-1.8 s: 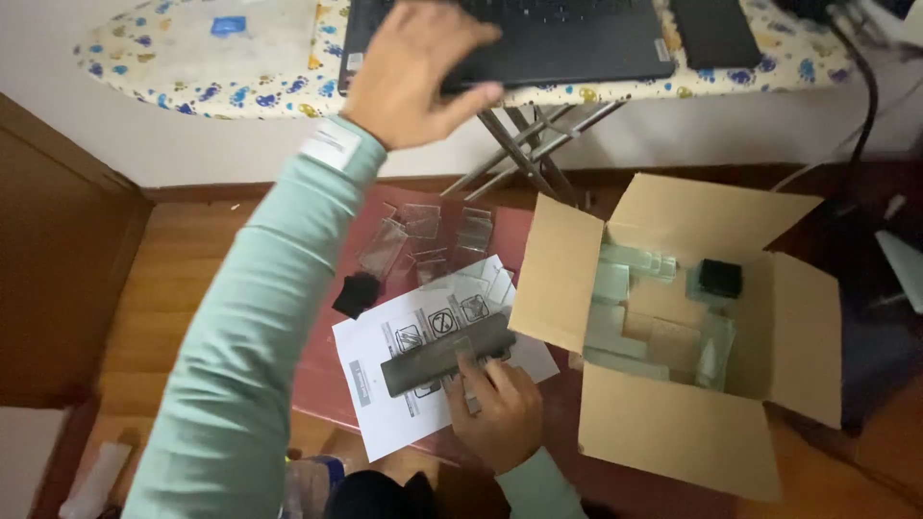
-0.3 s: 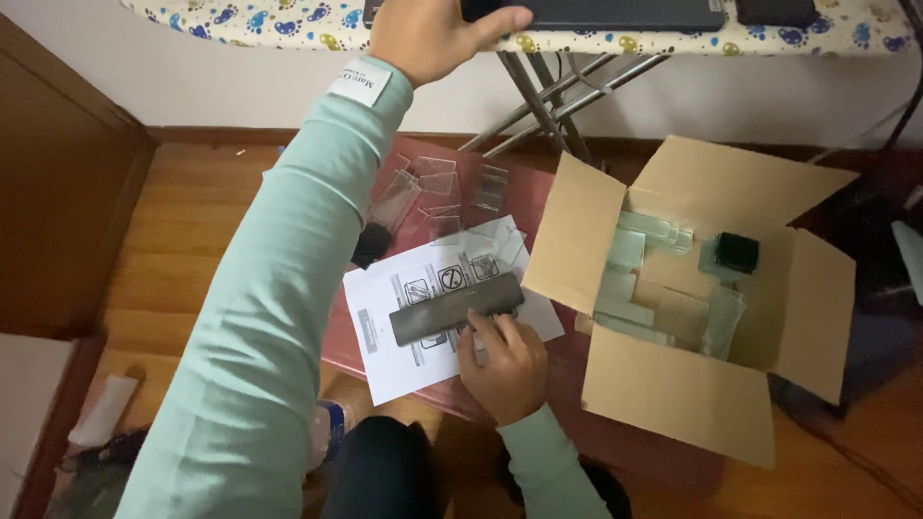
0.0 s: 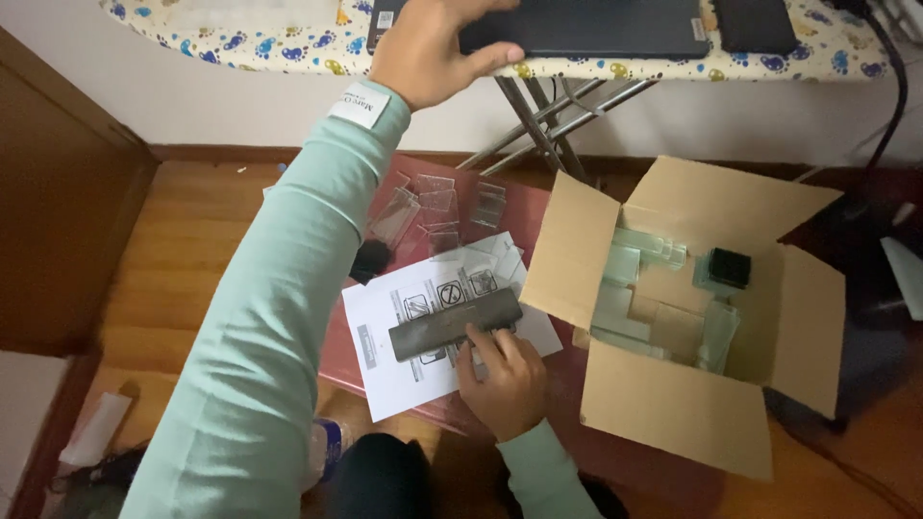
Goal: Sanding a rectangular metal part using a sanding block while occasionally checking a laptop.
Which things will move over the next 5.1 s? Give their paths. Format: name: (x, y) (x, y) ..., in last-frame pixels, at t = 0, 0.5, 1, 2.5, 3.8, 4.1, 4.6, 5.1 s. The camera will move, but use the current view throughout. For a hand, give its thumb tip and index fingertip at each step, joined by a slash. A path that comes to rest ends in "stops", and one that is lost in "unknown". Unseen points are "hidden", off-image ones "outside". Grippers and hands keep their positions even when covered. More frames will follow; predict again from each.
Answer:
left hand: (518, 54)/(502, 5) (522, 48)/(506, 5) (525, 56)/outside (520, 58)/outside (520, 48)/(493, 14) (520, 50)/outside (519, 52)/outside (520, 48)/outside

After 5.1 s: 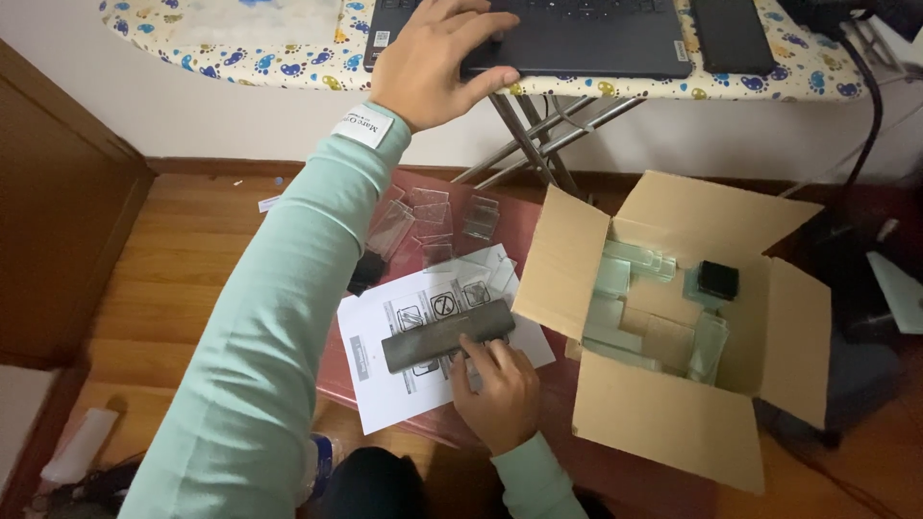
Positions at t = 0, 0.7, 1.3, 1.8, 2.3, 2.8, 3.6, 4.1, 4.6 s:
small clear rectangular glass strip: (469, 358) (469, 359) (469, 357) (471, 356) (470, 356) (468, 353) (470, 355) (474, 342) (490, 333)
left hand: (517, 72)/(512, 17) (516, 72)/(495, 49) (515, 72)/outside (517, 70)/outside (513, 75)/(513, 16) (514, 72)/(522, 13) (517, 69)/(512, 1) (516, 61)/outside (463, 247)/(451, 218)
right hand: (462, 358)/(465, 338) (463, 357)/(465, 337) (462, 357)/(465, 337) (464, 357)/(466, 336) (463, 354)/(464, 334) (463, 353)/(465, 334) (463, 355)/(465, 334) (467, 346)/(468, 325) (473, 328)/(474, 309)

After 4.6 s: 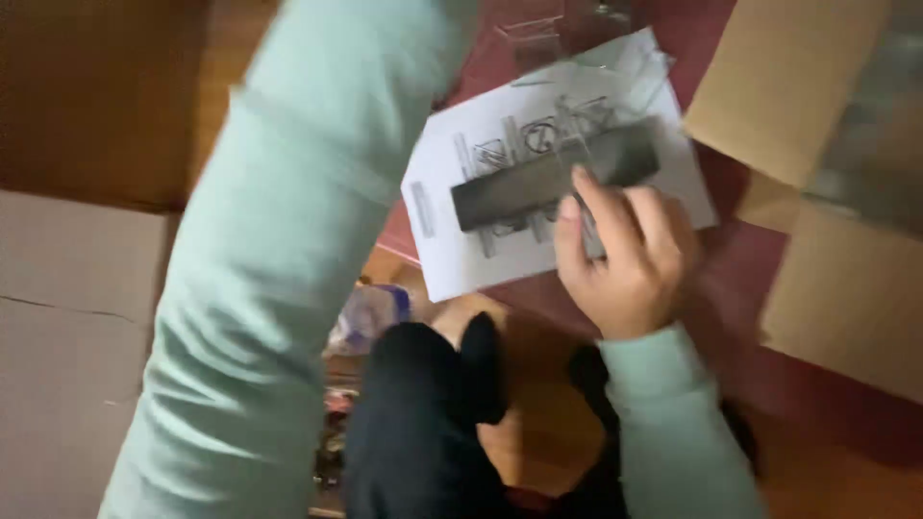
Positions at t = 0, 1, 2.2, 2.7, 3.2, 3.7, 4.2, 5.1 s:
small clear rectangular glass strip: (584, 199) (545, 270) (554, 248) stops
left hand: (554, 67)/(539, 14) (431, 501)/(432, 496) outside unknown
right hand: (563, 193)/(564, 168) (540, 271)/(539, 254) (542, 250)/(541, 228) (540, 249)/(541, 229) (545, 247)/(546, 227) (544, 244)/(545, 221) stops

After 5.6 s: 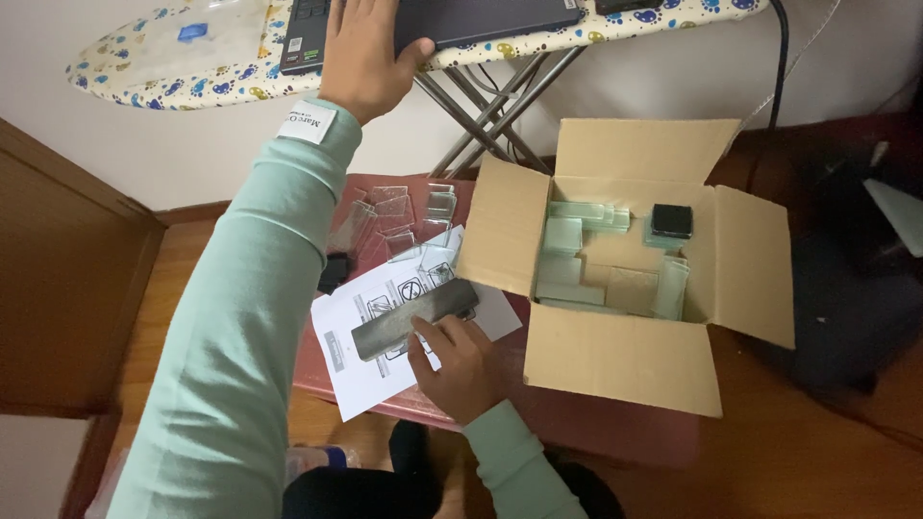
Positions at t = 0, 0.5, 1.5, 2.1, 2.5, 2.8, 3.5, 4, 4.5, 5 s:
left hand: (423, 42)/outside (424, 42)/outside (423, 37)/outside (421, 37)/outside (424, 37)/outside (426, 35)/outside (434, 40)/outside (318, 181)/(297, 157) (315, 368)/(311, 343) (376, 368)/(339, 327)
right hand: (416, 337)/(413, 320) (414, 337)/(412, 320) (416, 336)/(413, 317) (416, 336)/(413, 316) (417, 336)/(414, 316) (418, 335)/(416, 315) (418, 334)/(417, 316) (411, 331)/(410, 313) (428, 330)/(428, 320) (425, 355)/(433, 328)

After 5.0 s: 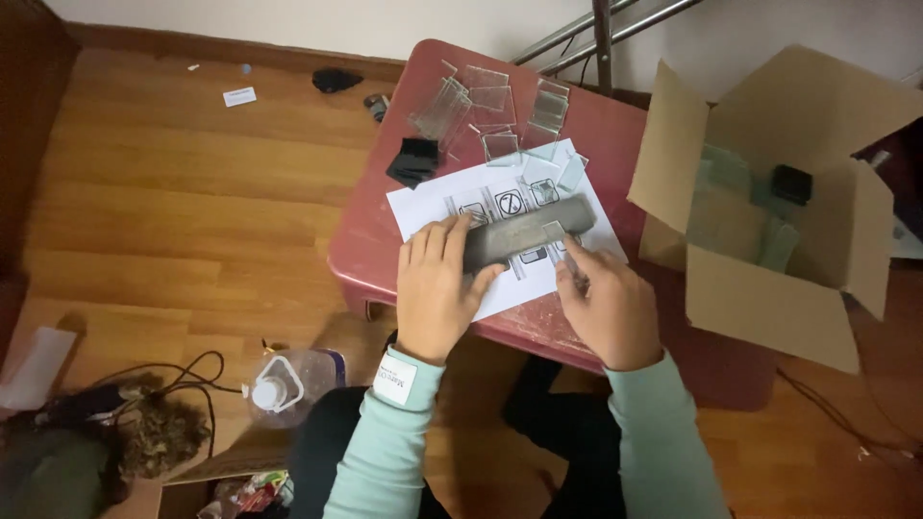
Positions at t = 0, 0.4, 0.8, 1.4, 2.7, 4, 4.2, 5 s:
small clear rectangular glass strip: (564, 251) (564, 235) (540, 245) (558, 246) (563, 246) (542, 257) (558, 250) (558, 247)
right hand: (559, 267)/(566, 241) (558, 251)/(564, 224) (541, 259)/(543, 233) (550, 252)/(554, 228) (556, 258)/(566, 230) (538, 267)/(534, 240) (548, 263)/(545, 238) (552, 265)/(551, 236)

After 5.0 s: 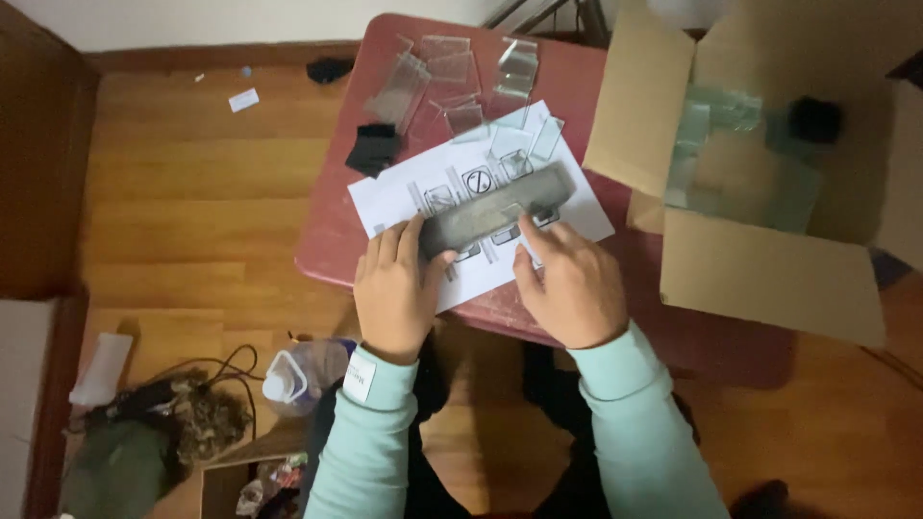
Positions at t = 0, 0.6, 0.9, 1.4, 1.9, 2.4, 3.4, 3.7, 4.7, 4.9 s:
small clear rectangular glass strip: (524, 231) (548, 214) (572, 209) (574, 204) (575, 203) (575, 206) (525, 236) (517, 241) (507, 239) (505, 239)
right hand: (518, 252)/(516, 219) (541, 229)/(545, 197) (568, 215)/(570, 183) (572, 213)/(574, 184) (573, 213)/(577, 185) (570, 212)/(574, 186) (515, 248)/(515, 222) (515, 249)/(515, 215) (510, 258)/(504, 227) (508, 257)/(503, 227)

